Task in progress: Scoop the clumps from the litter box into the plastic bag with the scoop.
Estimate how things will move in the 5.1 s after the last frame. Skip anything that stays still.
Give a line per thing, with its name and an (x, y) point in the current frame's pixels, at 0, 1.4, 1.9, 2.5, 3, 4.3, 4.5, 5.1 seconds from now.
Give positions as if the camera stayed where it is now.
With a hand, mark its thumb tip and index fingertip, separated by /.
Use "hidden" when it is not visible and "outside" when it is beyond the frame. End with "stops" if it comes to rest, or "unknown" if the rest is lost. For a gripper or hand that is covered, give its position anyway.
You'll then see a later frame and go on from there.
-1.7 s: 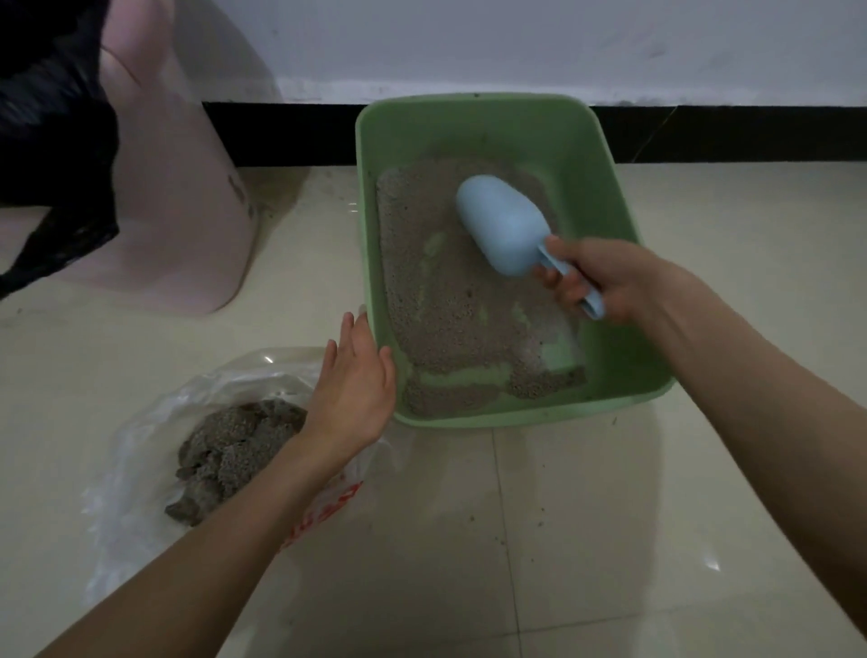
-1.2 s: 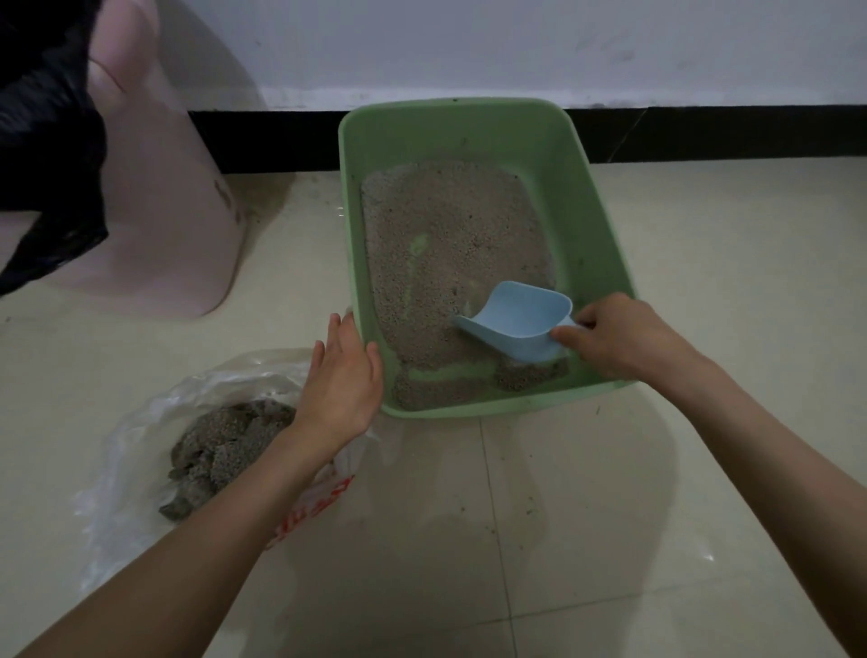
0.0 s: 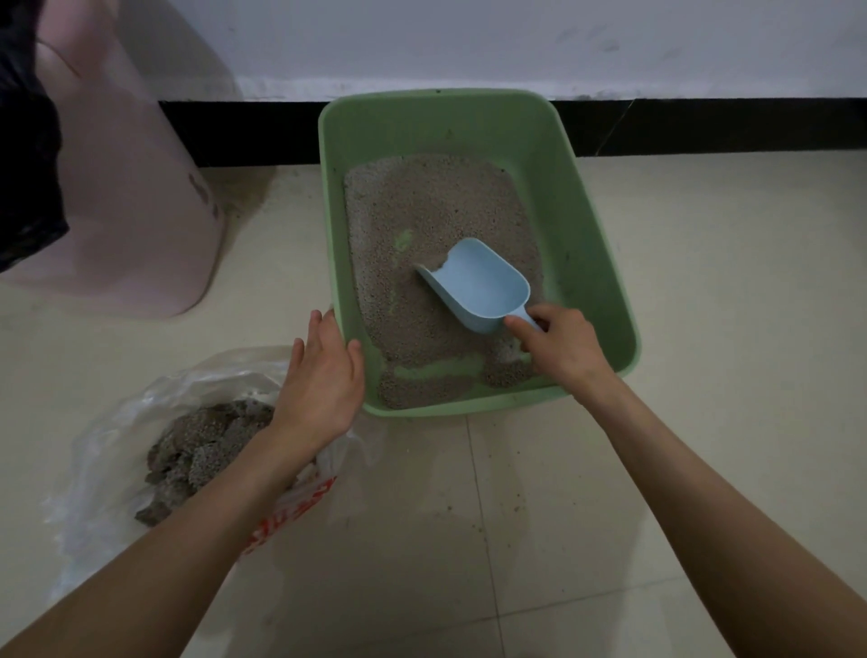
light blue plastic scoop: (482, 289) (496, 282) (493, 268) (496, 243) (478, 255) (554, 253) (582, 292) (508, 320)
left hand: (351, 337)/(334, 326) (350, 338)/(337, 324) (351, 340)/(336, 328) (350, 336)/(322, 278) (350, 335)/(328, 283) (298, 395)/(290, 338) (366, 339)/(334, 281) (375, 340)/(348, 281)
right hand: (507, 313)/(513, 329) (516, 306)/(519, 322) (506, 297)/(509, 308) (514, 286)/(510, 290) (514, 316)/(512, 318) (597, 293)/(603, 290) (630, 288)/(642, 272) (540, 308)/(572, 315)

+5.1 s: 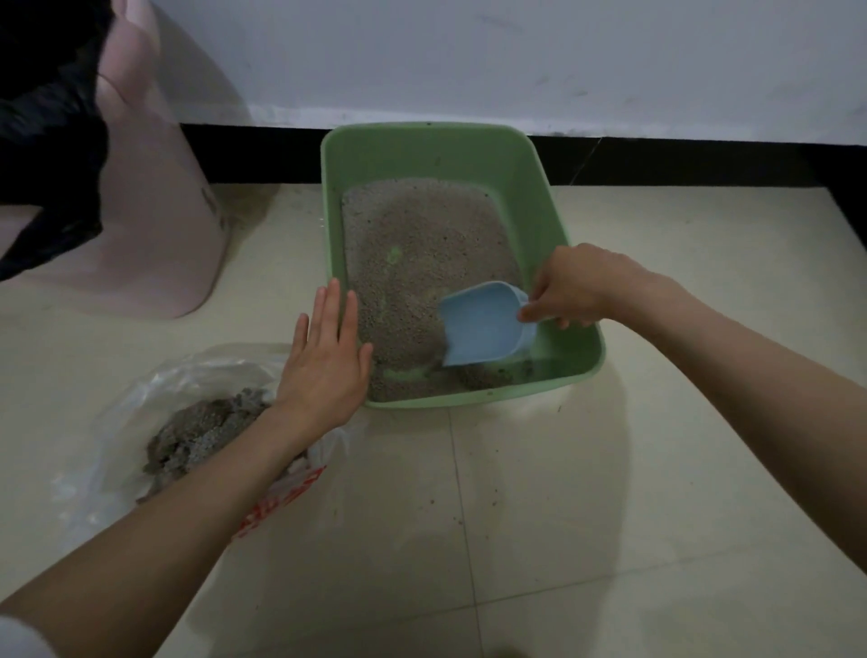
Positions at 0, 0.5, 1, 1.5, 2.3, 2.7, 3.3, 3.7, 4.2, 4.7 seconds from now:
light blue plastic scoop: (486, 323) (438, 325) (369, 205) (466, 208) (462, 185) (426, 226) (470, 219) (443, 229) (445, 232) (454, 230)
left hand: (367, 339)/(344, 286) (351, 308)/(321, 263) (350, 312)/(323, 263) (351, 308)/(324, 261) (356, 308)/(328, 265) stops
right hand: (514, 312)/(542, 320) (464, 347)/(475, 355) (382, 230)/(384, 221) (496, 227)/(491, 254) (478, 206)/(476, 207) (463, 234)/(463, 247) (488, 226)/(495, 250) (457, 250)/(453, 265) (459, 266)/(448, 280) (466, 260)/(458, 274)

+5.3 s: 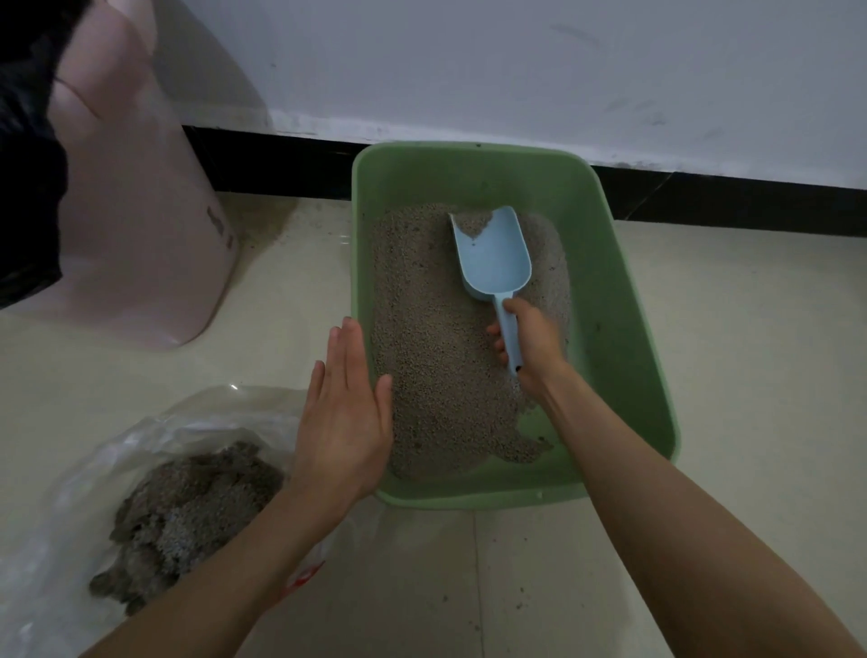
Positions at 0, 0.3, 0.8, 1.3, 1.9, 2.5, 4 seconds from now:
light blue plastic scoop: (494, 261) (489, 261) (444, 268) (425, 253) (466, 278) (426, 256) (469, 263)
right hand: (507, 303)/(494, 314) (505, 317)/(488, 330) (469, 302)/(463, 319) (447, 291)/(439, 306) (488, 325)/(474, 339) (451, 293)/(442, 312) (491, 306)/(481, 328)

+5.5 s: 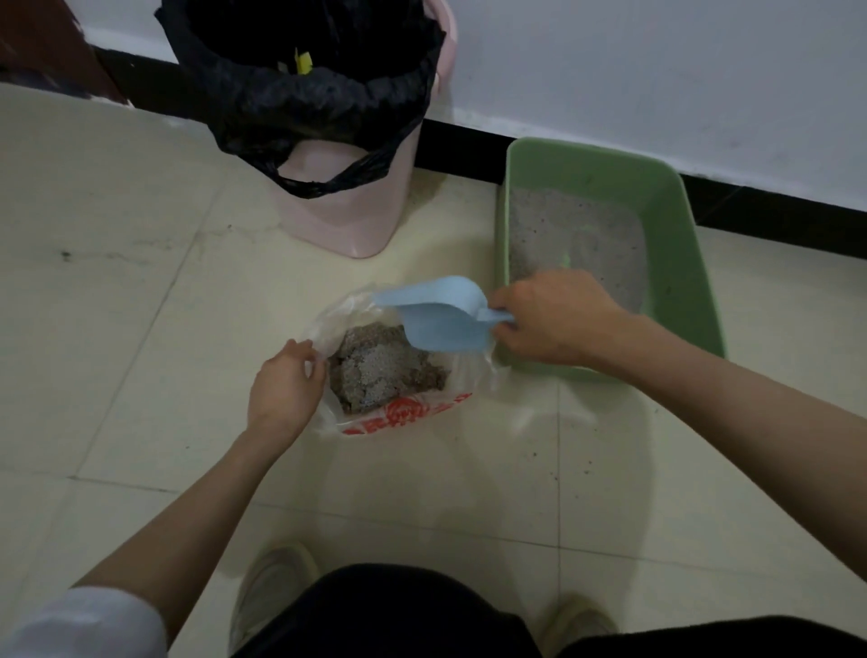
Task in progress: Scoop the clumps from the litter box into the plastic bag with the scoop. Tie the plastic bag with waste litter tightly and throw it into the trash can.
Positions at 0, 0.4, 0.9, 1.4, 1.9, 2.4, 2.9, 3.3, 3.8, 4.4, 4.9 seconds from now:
light blue plastic scoop: (444, 315) (477, 305) (790, 319) (754, 401) (772, 401) (740, 403) stops
clear plastic bag with red print: (383, 369) (397, 370) (389, 358) (389, 358) (389, 358) (389, 358) (381, 369) (373, 337) (387, 317) (394, 334) (395, 341)
left hand: (318, 355)/(315, 362) (362, 340)/(351, 320) (559, 376)/(536, 328) (548, 358)/(526, 340) (535, 367)/(537, 340) (332, 360)/(288, 320) (291, 392)/(291, 396) (248, 225)/(265, 241) (280, 180)/(291, 170) (401, 274)/(350, 188) (291, 234)/(314, 268)
right hand: (494, 311)/(499, 316) (514, 333)/(533, 344) (781, 365)/(778, 365) (737, 438)/(738, 445) (715, 445)/(730, 439) (480, 352)/(486, 362) (476, 309)/(483, 340) (496, 174)/(480, 209) (496, 180)/(478, 198) (420, 254)/(428, 234) (497, 230)/(495, 255)

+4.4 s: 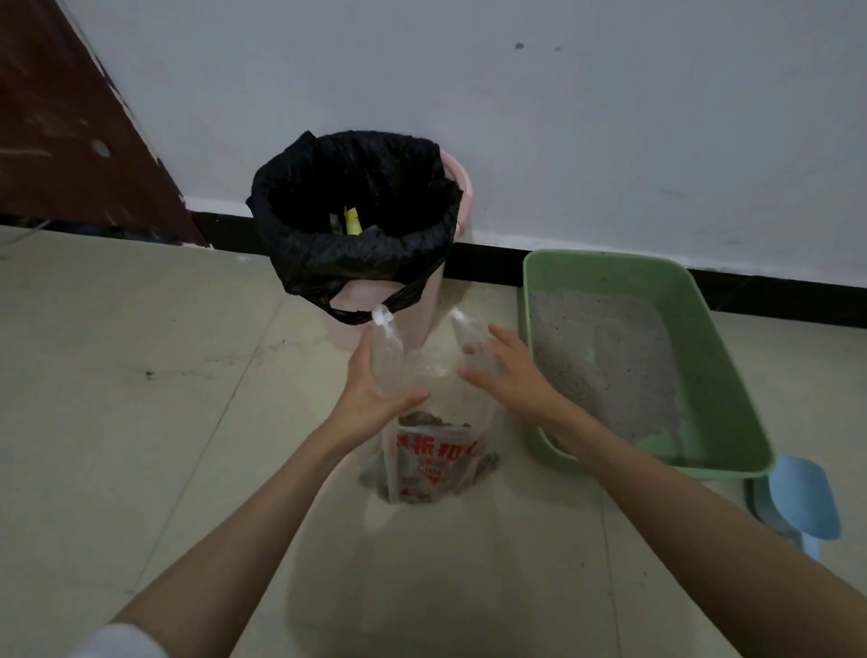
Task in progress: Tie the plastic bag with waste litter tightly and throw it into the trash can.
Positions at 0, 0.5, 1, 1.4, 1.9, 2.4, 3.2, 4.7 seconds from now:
clear plastic bag with red print: (431, 442) (432, 449) (433, 467) (449, 468) (437, 466) (438, 463) (431, 472) (423, 487)
left hand: (435, 388)/(390, 316) (341, 356)/(360, 386) (373, 393)/(397, 401) (427, 414)/(432, 427) (431, 403)/(431, 426) (426, 395)/(439, 404) (378, 409)/(381, 406) (355, 384)/(369, 414)
right hand: (451, 368)/(458, 348) (519, 341)/(519, 366) (495, 396)/(496, 401) (448, 370)/(455, 401) (449, 408)/(450, 431) (466, 393)/(447, 385) (520, 393)/(517, 426) (468, 441)/(450, 457)

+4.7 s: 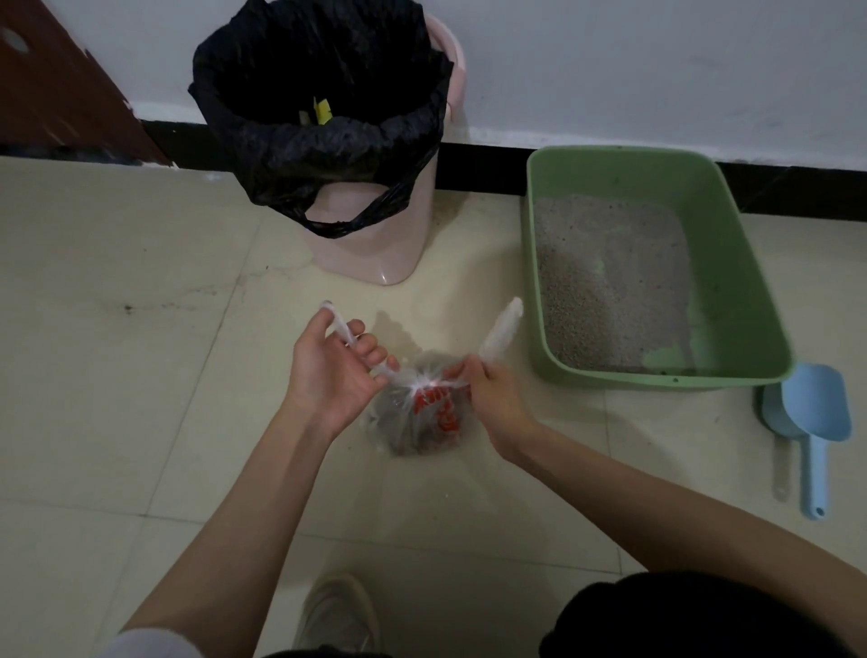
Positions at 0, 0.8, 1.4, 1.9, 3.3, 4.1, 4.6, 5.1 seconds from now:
clear plastic bag with red print: (421, 408) (425, 417) (440, 418) (452, 421) (456, 422) (456, 420) (466, 419) (455, 415)
left hand: (340, 303)/(356, 335) (412, 352)/(421, 339) (446, 408)/(450, 414) (465, 391)/(469, 381) (465, 382)/(459, 376) (448, 381)/(451, 387) (476, 390)/(459, 353) (449, 385)/(447, 373)
right hand: (468, 361)/(449, 377) (424, 360)/(437, 403) (455, 364)/(454, 372) (475, 392)/(465, 389) (485, 370)/(471, 375) (502, 381)/(503, 391) (514, 354)/(525, 376) (544, 366)/(549, 331)

